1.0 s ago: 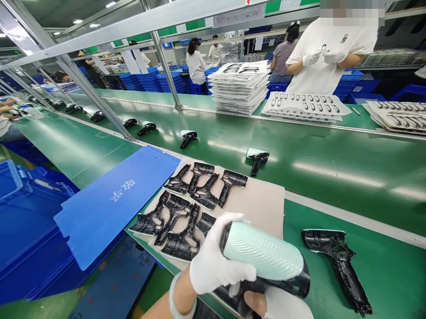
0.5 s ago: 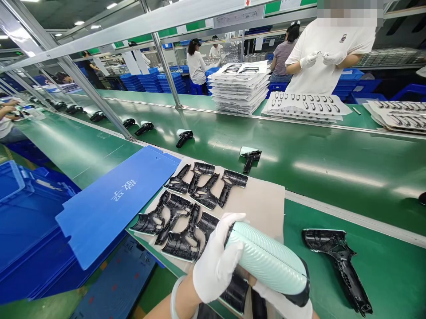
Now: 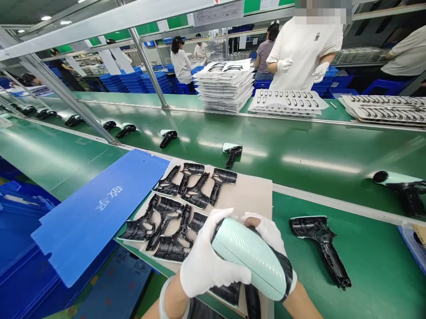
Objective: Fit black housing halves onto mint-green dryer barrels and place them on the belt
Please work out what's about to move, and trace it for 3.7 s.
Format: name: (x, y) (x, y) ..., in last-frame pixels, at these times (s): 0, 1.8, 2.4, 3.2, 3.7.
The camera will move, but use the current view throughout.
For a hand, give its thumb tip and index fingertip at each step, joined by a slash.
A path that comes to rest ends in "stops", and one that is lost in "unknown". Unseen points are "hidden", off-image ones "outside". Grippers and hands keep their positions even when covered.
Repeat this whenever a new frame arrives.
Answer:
mint and black dryer housing: (253, 259) (252, 143) (246, 145) stops
mint and black housing half: (222, 180) (222, 180) (222, 180) (216, 204) (211, 224)
mint and black housing half: (196, 192) (196, 192) (183, 190) (196, 197) (204, 202)
left hand: (252, 284)/(231, 211) (185, 199)/(193, 195) (172, 190)/(180, 194) unknown
right hand: (250, 229)/(242, 229) (266, 158)/(273, 160) (247, 163)/(248, 161) unknown

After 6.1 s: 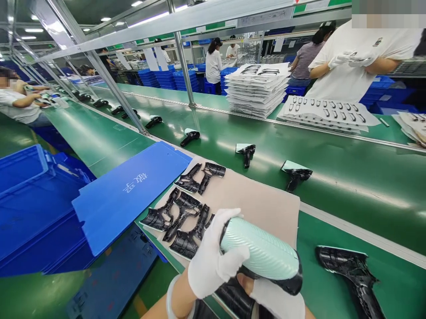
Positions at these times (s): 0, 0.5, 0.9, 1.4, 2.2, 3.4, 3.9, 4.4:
mint and black housing half: (261, 255) (265, 265) (265, 269) (263, 266) (263, 261) (257, 258) (286, 158) hidden
left hand: (246, 248)/(237, 212) (266, 292)/(243, 213) (267, 300)/(244, 213) (247, 241)/(246, 212) (252, 268)/(242, 206) (247, 241)/(246, 210) (188, 188)/(194, 185) (180, 182)/(180, 183)

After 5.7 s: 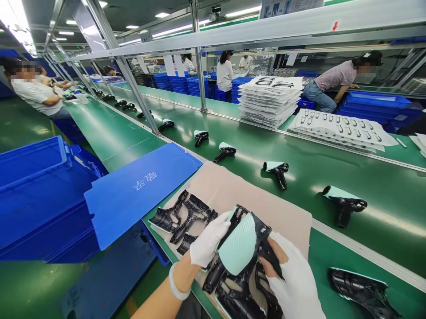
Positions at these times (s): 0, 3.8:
mint and black housing half: (243, 244) (288, 287)
left hand: (232, 226)/(241, 212) (274, 279)/(260, 225)
right hand: (264, 255)/(266, 235) (270, 259)/(263, 253)

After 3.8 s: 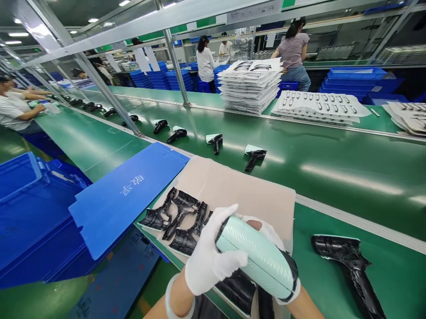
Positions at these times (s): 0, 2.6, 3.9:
mint and black housing half: (258, 257) (294, 163) (294, 163)
mint and black housing half: hidden (266, 266) (244, 239)
mint and black housing half: (236, 291) (222, 265) (220, 223)
left hand: (243, 252)/(236, 206) (209, 258)/(202, 272) (219, 227)/(227, 210)
right hand: (250, 236)/(244, 233) (274, 234)/(286, 237) (258, 254)/(258, 236)

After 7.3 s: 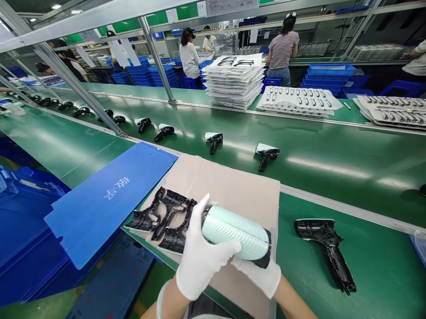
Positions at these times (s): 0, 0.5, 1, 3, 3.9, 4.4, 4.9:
mint and black housing half: (236, 235) (230, 242) (233, 248) hidden (240, 148) stops
mint and black housing half: hidden hidden hidden (206, 224) (222, 216) (232, 211) (204, 229)
mint and black housing half: (175, 237) (175, 237) (175, 237) (175, 237) (158, 237) (185, 226) (198, 202)
left hand: (237, 237)/(211, 198) (242, 246)/(205, 195) (224, 232)/(219, 201) (176, 236)/(175, 249) (149, 228)/(159, 223) (173, 207)/(193, 202) (186, 211)/(210, 206)

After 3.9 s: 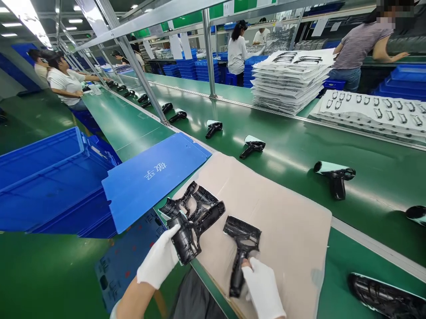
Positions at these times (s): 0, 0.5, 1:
mint and black housing half: (262, 240) (279, 241) (245, 253)
mint and black housing half: (190, 237) (228, 242) (248, 221)
left hand: (183, 224)/(191, 220) (219, 219)/(233, 214) (238, 231)/(256, 227)

